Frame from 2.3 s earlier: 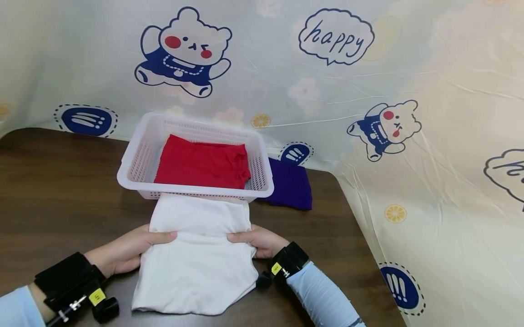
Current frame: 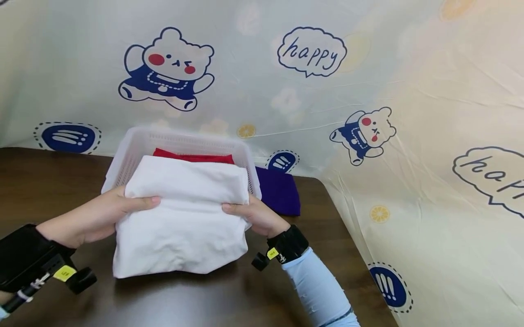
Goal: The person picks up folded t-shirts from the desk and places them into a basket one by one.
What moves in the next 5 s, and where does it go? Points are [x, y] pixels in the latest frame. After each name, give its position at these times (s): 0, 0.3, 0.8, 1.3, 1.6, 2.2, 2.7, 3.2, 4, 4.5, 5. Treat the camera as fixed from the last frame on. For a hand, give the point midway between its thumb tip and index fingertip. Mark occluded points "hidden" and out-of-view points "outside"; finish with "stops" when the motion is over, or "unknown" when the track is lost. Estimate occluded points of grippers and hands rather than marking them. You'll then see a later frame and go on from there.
white folded t-shirt: [184, 215] [183, 208] [191, 180] [198, 158] [202, 146] [197, 151] [192, 157] [191, 160] [190, 163] [190, 162] [191, 167]
left hand: [151, 195] [150, 189] [159, 163] [165, 141] [168, 132] [164, 141] [159, 150] [158, 156] [153, 144] [152, 155] [148, 154]
right hand: [214, 199] [212, 191] [219, 166] [225, 146] [226, 137] [219, 144] [213, 151] [211, 156] [212, 155] [215, 150] [216, 150]

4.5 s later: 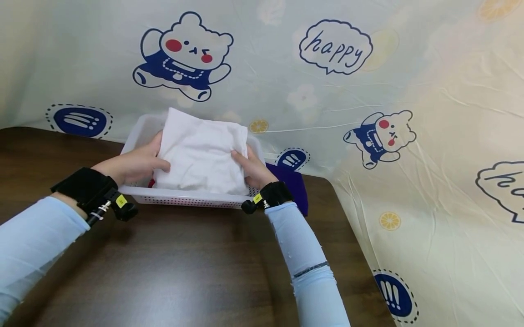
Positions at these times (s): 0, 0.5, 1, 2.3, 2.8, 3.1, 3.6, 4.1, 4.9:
white folded t-shirt: [201, 155] [202, 160] [202, 161] [201, 166] stops
left hand: [164, 146] [159, 145] [164, 155] [167, 176] [164, 183] [163, 181] [162, 154] [134, 143] [125, 144]
right hand: [227, 144] [228, 144] [230, 145] [218, 176] [218, 179] [218, 180] [218, 180] [218, 179] [247, 152]

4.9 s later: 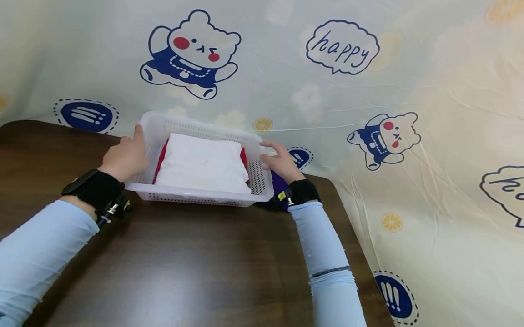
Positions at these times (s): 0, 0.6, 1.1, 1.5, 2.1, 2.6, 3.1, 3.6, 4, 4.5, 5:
dark purple folded t-shirt: [280, 189] [288, 187] [289, 188] [291, 189] [297, 193] [300, 196] [303, 203] [308, 212] [309, 215] [309, 220] [310, 225]
right hand: [251, 151] [260, 177] [261, 181] [262, 182] [271, 188] [274, 191] [277, 197] [278, 203] [278, 206] [277, 211] [276, 215]

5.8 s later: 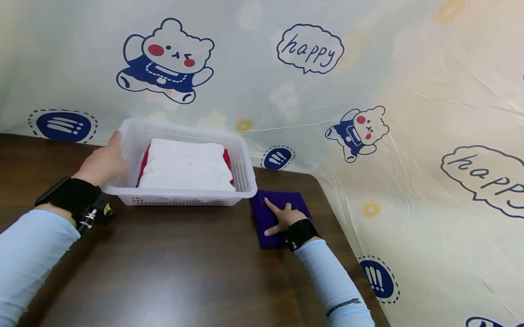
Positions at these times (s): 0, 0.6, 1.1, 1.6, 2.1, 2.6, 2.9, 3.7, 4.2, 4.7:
dark purple folded t-shirt: [282, 219] [280, 222] [273, 229] [256, 240] [247, 243] [233, 243] [225, 244] [212, 245] [199, 246] [188, 250]
right hand: [258, 216] [254, 218] [243, 224] [226, 235] [216, 237] [201, 238] [191, 238] [177, 238] [162, 242] [150, 245]

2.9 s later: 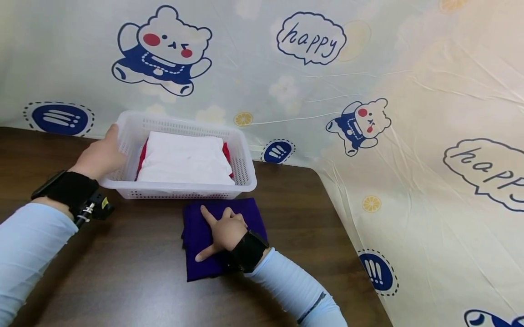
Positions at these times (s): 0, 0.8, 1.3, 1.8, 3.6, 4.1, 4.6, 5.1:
dark purple folded t-shirt: [224, 238] [212, 239] [198, 241] [187, 245] [181, 249] [180, 249] [182, 249] [184, 247]
left hand: [109, 141] [110, 141] [110, 140] [109, 140] [112, 136] [104, 165] [110, 207] [127, 221]
right hand: [190, 232] [176, 233] [161, 237] [149, 240] [147, 243] [163, 237] [199, 227] [217, 223]

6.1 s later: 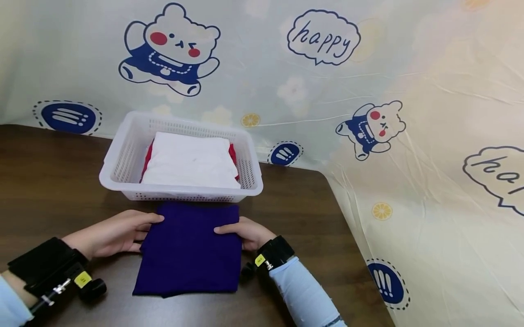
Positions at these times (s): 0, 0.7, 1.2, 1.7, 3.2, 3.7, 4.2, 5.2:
dark purple folded t-shirt: [192, 249] [181, 246] [179, 246] [178, 246] [173, 246] [181, 231] [185, 207] [200, 135]
left hand: [158, 222] [167, 223] [160, 220] [158, 219] [146, 227] [149, 212] [149, 187] [163, 115]
right hand: [205, 228] [197, 229] [197, 229] [197, 228] [199, 225] [208, 208] [215, 186] [225, 124]

